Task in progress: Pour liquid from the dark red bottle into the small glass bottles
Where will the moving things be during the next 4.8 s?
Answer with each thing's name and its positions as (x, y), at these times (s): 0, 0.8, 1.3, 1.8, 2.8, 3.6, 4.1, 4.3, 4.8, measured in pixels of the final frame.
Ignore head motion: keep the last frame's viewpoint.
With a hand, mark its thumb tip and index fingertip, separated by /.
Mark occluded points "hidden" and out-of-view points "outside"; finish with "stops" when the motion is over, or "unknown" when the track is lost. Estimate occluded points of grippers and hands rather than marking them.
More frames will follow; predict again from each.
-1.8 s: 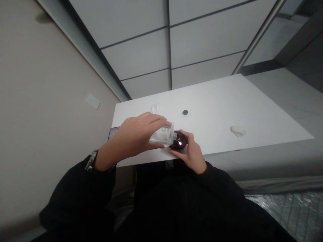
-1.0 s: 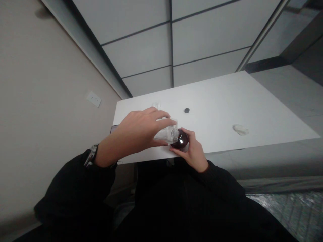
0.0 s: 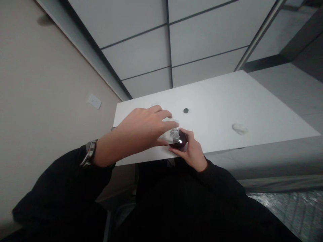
dark red bottle: (180, 140) (180, 140) (181, 141) (182, 142) (181, 142) (178, 140) (178, 140) (184, 140) (220, 127)
small square glass bottle: (169, 134) (173, 132) (176, 135) (179, 136) (174, 130) (165, 132) (147, 135) (147, 137) (144, 135)
left hand: (167, 139)/(173, 127) (170, 142)/(178, 129) (174, 144)/(182, 131) (176, 141)/(187, 133) (174, 140)/(181, 131) (168, 142)/(174, 129) (146, 142)/(142, 125) (147, 141)/(143, 128) (173, 138)/(165, 118)
right hand: (169, 148)/(178, 130) (168, 148)/(178, 129) (168, 148)/(178, 130) (169, 147)/(178, 131) (169, 148)/(177, 129) (169, 148)/(178, 130) (170, 149)/(181, 130) (176, 149)/(188, 130) (208, 132)/(230, 116)

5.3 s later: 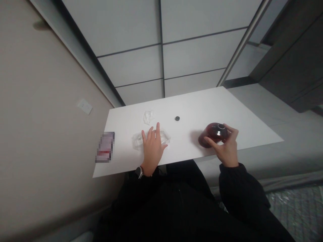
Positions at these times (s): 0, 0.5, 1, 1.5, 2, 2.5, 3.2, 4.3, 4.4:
dark red bottle: (213, 134) (194, 137) (169, 144) stops
small square glass bottle: (165, 138) (160, 139) (149, 140) (149, 139) (150, 140) (152, 139) (153, 138) (156, 138) (156, 138)
left hand: (164, 143)/(159, 123) (168, 149)/(157, 130) (156, 149)/(149, 126) (152, 150)/(151, 129) (153, 151)/(155, 128) (153, 149)/(157, 128) (153, 149)/(159, 128) (151, 146)/(161, 128) (151, 145)/(161, 128)
right hand: (203, 138)/(222, 125) (186, 143)/(200, 128) (160, 154)/(170, 135) stops

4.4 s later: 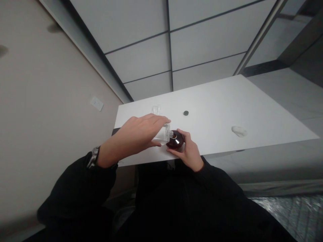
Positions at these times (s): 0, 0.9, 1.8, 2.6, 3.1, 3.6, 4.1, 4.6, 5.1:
dark red bottle: (176, 140) (176, 140) (177, 140) (176, 144) (177, 146) (178, 147) (183, 139) (187, 141) (186, 141)
small square glass bottle: (161, 134) (165, 135) (170, 137) hidden hidden hidden (165, 122) (165, 130) (165, 130)
left hand: (157, 141)/(167, 124) (159, 140)/(168, 127) (160, 137)/(168, 131) (170, 133)/(171, 136) unknown
right hand: (167, 150)/(176, 131) (167, 149)/(176, 131) (167, 149)/(176, 130) (167, 149)/(176, 130) (167, 148)/(174, 136) (167, 148)/(176, 135) (175, 148)/(186, 129) (178, 148)/(192, 129) (179, 148)/(193, 129)

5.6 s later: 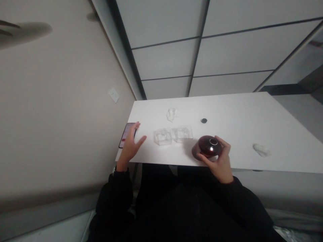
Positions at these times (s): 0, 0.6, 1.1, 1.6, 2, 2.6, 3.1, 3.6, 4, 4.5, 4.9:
dark red bottle: (207, 148) (219, 149) (217, 149) (217, 146) (219, 146) (220, 145) (222, 145) (223, 144) (223, 144) stops
small square glass bottle: (163, 137) (182, 150) (192, 152) stops
left hand: (143, 137)/(139, 123) (185, 159)/(179, 142) (193, 161)/(188, 142) stops
right hand: (197, 153)/(215, 137) (207, 156)/(224, 140) (211, 154)/(216, 139) (214, 150)/(211, 139) (215, 148)/(212, 139) (215, 148)/(212, 139) (216, 148)/(212, 140) (218, 148)/(213, 140) (217, 147)/(214, 140) (219, 147)/(214, 140) (222, 147)/(215, 140)

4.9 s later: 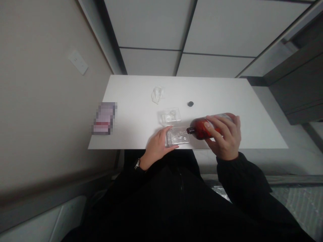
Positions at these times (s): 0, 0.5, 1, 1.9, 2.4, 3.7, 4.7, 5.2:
dark red bottle: (212, 126) (214, 126) (216, 124) (218, 124) (218, 124) (220, 131) (208, 124) (207, 121)
small square glass bottle: (177, 136) (177, 136) (177, 136) (177, 135) (178, 135) (150, 124) hidden hidden
small square glass bottle: (169, 116) (169, 116) (169, 116) (169, 116) (169, 116) (169, 116) (176, 126) (177, 127)
left hand: (178, 146)/(172, 127) (177, 146)/(172, 127) (177, 146)/(172, 127) (177, 146)/(171, 127) (178, 146)/(172, 127) (150, 131)/(144, 115) (174, 134)/(175, 112) (174, 137)/(175, 112)
right hand: (206, 131)/(204, 124) (207, 130)/(205, 124) (208, 129)/(205, 123) (209, 129)/(204, 123) (208, 130)/(202, 122) (208, 137)/(228, 122) (203, 129)/(210, 114) (202, 125)/(201, 113)

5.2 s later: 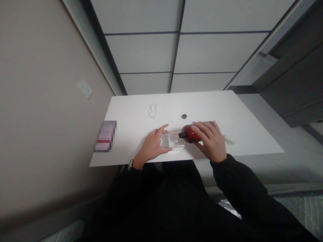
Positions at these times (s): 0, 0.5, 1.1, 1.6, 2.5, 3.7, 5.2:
dark red bottle: (198, 132) (200, 131) (201, 131) (201, 129) (203, 128) stops
right hand: (195, 136)/(190, 126) (195, 135)/(188, 126) (196, 135)/(188, 126) (197, 134)/(188, 126) (199, 132)/(189, 125) (200, 130)/(188, 125) (201, 130)/(184, 126)

